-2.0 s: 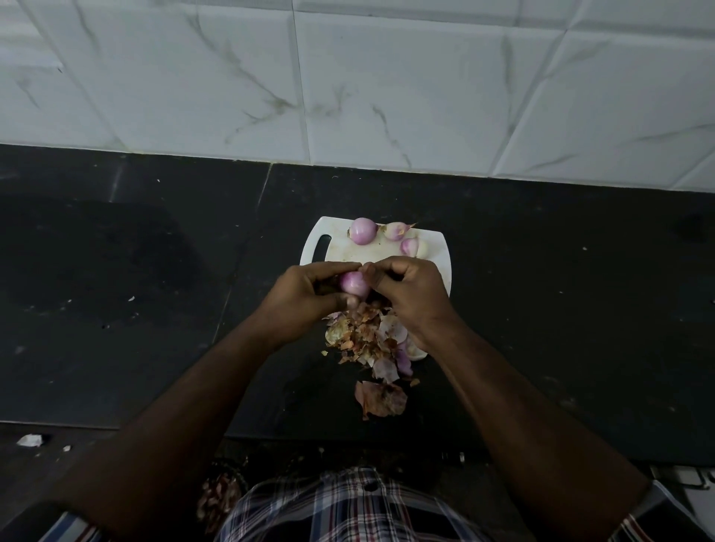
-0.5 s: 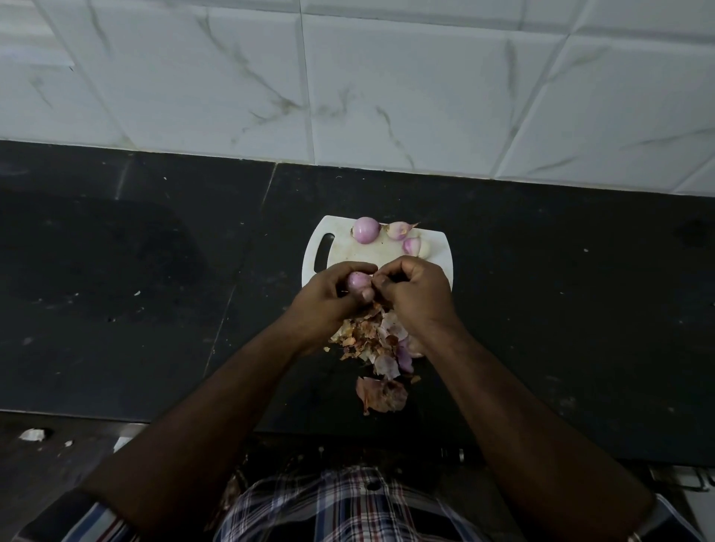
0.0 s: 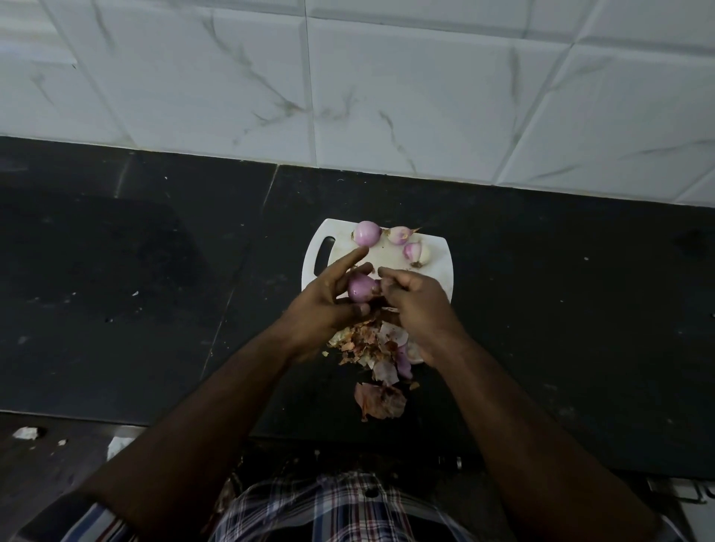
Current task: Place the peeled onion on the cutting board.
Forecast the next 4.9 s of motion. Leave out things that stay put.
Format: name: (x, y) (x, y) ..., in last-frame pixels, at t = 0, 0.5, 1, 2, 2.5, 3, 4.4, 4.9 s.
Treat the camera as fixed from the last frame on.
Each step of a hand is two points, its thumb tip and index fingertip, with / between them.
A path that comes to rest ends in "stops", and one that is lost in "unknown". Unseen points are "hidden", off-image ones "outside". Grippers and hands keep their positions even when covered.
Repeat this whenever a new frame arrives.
small purple onion: (361, 288) (362, 277) (366, 281) (367, 282) (372, 276) (362, 280) (369, 286) (358, 288)
left hand: (366, 312)/(368, 252) (352, 276)/(366, 264) (358, 287)/(360, 268) (357, 273)/(359, 273) (358, 265)/(362, 268) (345, 255)/(357, 270) (357, 276)/(373, 283) (346, 278)/(366, 279)
right hand: (384, 280)/(370, 271) (352, 284)/(356, 262) (371, 293)/(370, 271) (381, 286)/(375, 269) (363, 279)/(364, 269) (347, 290)/(364, 273) (357, 296)/(367, 268) (369, 277)/(365, 269)

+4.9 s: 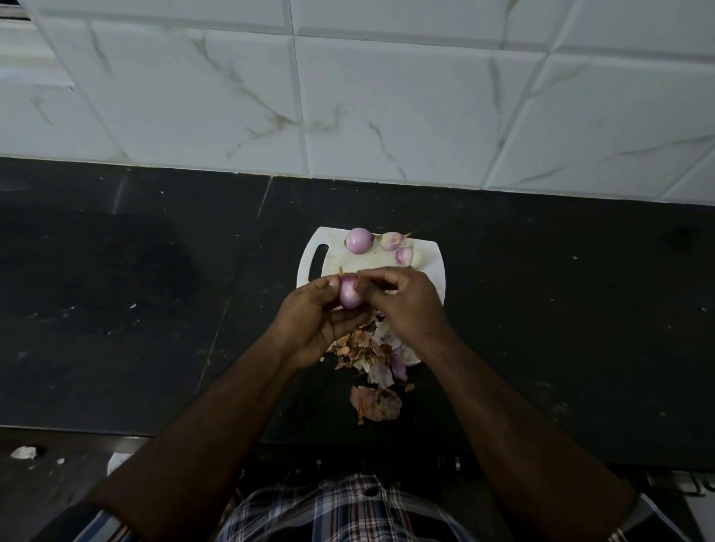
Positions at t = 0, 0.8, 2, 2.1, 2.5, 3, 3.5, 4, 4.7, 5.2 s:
small purple onion: (350, 292) (320, 263) (330, 271) (334, 273) (310, 276) (335, 282) (332, 285) (320, 288) (343, 236) (350, 239)
large round lilac onion: (359, 240) (359, 240) (359, 240) (359, 240) (359, 240) (359, 240) (359, 240) (359, 240) (360, 235) (364, 220)
small pale pink onion: (391, 240) (391, 240) (391, 240) (391, 240) (391, 240) (391, 240) (391, 240) (391, 240) (391, 240) (389, 226)
white and purple onion: (408, 257) (408, 257) (408, 257) (408, 257) (408, 257) (408, 257) (408, 257) (408, 257) (406, 248) (383, 216)
left hand: (338, 283)/(357, 283) (324, 251)/(346, 247) (315, 235)/(339, 259) (323, 240)/(340, 255) (299, 243)/(315, 258) (325, 261)/(339, 262) (324, 261)/(338, 263) (316, 271)/(319, 276) (352, 241)/(349, 228) (378, 222)/(377, 217)
right hand: (360, 281)/(356, 273) (319, 293)/(320, 258) (348, 261)/(348, 268) (355, 264)/(351, 274) (361, 281)/(359, 303) (326, 280)/(335, 272) (343, 281)/(344, 274) (378, 309)/(371, 303) (399, 256)/(413, 231) (385, 226)/(388, 213)

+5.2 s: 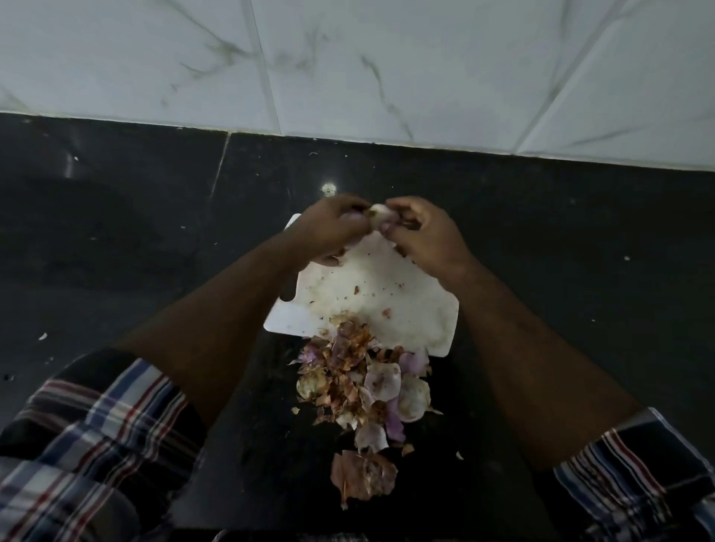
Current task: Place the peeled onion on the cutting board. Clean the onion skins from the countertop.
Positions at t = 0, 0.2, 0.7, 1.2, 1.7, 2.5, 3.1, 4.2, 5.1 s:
small purple onion: (333, 246) (336, 248) (317, 270) (294, 271) (289, 273) (293, 274) (268, 265) (298, 281) hidden
large round lilac onion: (353, 217) (343, 220) (315, 242) (288, 244) (281, 246) (286, 248) (258, 240) (293, 239) (348, 251)
small pale pink onion: (388, 227) (376, 218) (345, 238) (316, 240) (309, 238) (313, 243) (284, 232) (326, 261) (373, 265)
white and purple onion: (380, 213) (363, 198) (326, 212) (294, 215) (284, 215) (288, 218) (256, 208) (320, 229) (371, 295)
pile of onion skins: (362, 388) (362, 388) (362, 388) (359, 398) (359, 391) (359, 391) (351, 409) stops
left hand: (373, 220)/(373, 208) (350, 193)/(374, 213) (323, 216)/(343, 214) (293, 219)/(302, 221) (283, 221)/(296, 223) (290, 225)/(293, 218) (258, 216)/(270, 218) (318, 239)/(314, 225) (364, 253)/(358, 240)
right hand: (382, 226)/(387, 203) (372, 209)/(373, 186) (341, 240)/(334, 198) (337, 338)/(322, 312) (351, 306)/(336, 284) (363, 290)/(367, 258) (298, 365)/(284, 345) (356, 335)/(344, 310) (384, 281)/(384, 260)

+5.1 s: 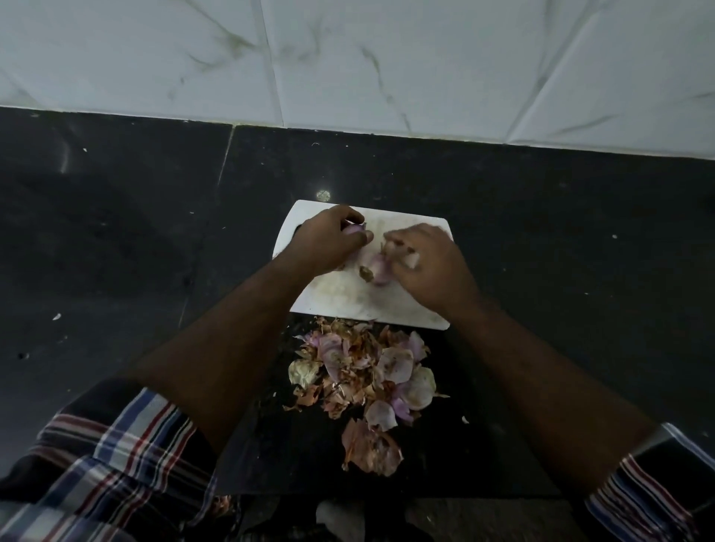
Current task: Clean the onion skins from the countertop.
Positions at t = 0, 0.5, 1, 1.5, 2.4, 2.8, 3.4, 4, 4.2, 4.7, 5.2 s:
small purple onion: hidden hidden (335, 272) (334, 289) (356, 273) stops
small pale pink onion: (378, 241) (403, 243) (403, 243) (402, 239) (395, 245) stops
pile of onion skins: (361, 377) (361, 377) (361, 377) (361, 377) (361, 377) (361, 377) (359, 396) (348, 399) (353, 397) (353, 412) (340, 391)
left hand: (369, 231)/(363, 220) (363, 237)/(351, 217) (333, 240)/(317, 217) (345, 292)/(338, 267) (325, 251)/(331, 250) (324, 287)/(324, 276) (337, 361)/(339, 329) (331, 360)/(328, 327) (335, 353)/(330, 318) (320, 368)/(329, 335) (321, 360)/(325, 330)
right hand: (389, 255)/(388, 237) (382, 257)/(389, 247) (427, 257)/(423, 243) (410, 220)/(415, 229) (444, 244)/(445, 239) (410, 313)/(411, 290) (374, 360)/(369, 326) (367, 360)/(378, 339) (378, 349)/(384, 324) (367, 399)/(379, 343) (315, 444)/(335, 342)

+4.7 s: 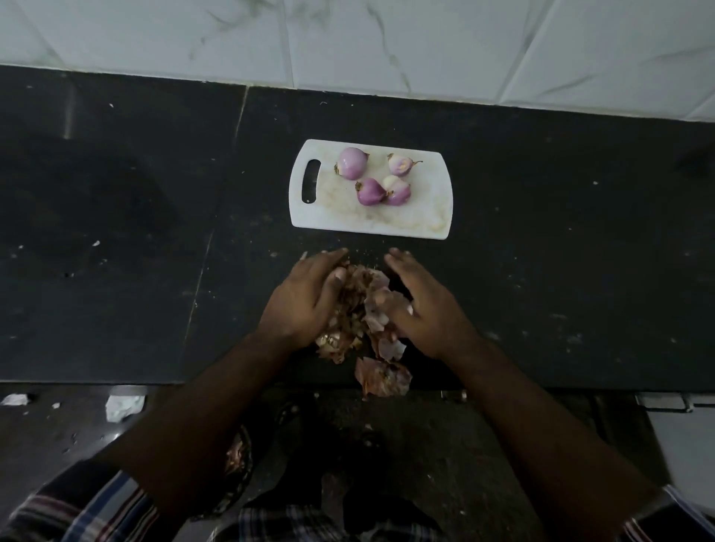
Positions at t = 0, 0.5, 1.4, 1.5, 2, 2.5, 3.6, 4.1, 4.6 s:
pile of onion skins: (365, 318) (354, 301) (341, 282) (334, 283) (318, 218) (327, 215) (258, 278) (243, 313) (258, 395)
left hand: (338, 270)/(344, 250) (339, 264)/(341, 246) (325, 255)/(327, 231) (310, 244)/(320, 227) (298, 200)/(342, 194) (330, 210)/(353, 192) (247, 256)/(245, 256) (228, 291)/(226, 293) (244, 370)/(239, 376)
right hand: (379, 297)/(388, 257) (334, 340)/(350, 255) (322, 298)/(316, 278) (317, 289)/(318, 282) (306, 217)/(304, 203) (323, 201)/(313, 183) (315, 284)/(322, 244) (363, 309)/(378, 278) (419, 302)/(430, 276)

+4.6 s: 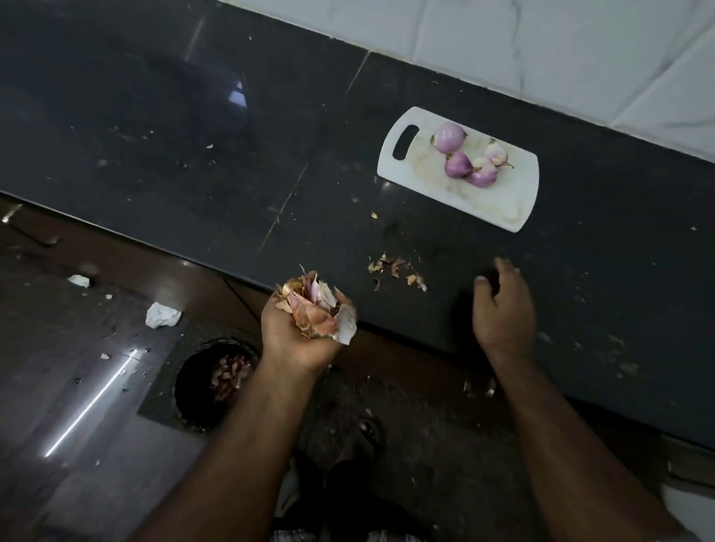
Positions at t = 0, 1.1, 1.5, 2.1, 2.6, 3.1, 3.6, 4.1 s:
pile of onion skins: (315, 308) (346, 350) (345, 347) (340, 345) (334, 345) (308, 352) (206, 375) (199, 392)
left hand: (312, 280)/(310, 280) (350, 325)/(375, 318) (345, 318)/(371, 318) (341, 317)/(367, 320) (343, 319)/(359, 320) (324, 337)/(335, 336) (202, 363)/(221, 354) (182, 388)/(204, 380)
right hand: (481, 280)/(498, 260) (360, 305)/(333, 301) (413, 215)/(405, 201) (369, 267)/(350, 248) (353, 287)/(337, 267) (321, 365)/(316, 340) (222, 360)/(210, 346) (211, 385)/(207, 378)

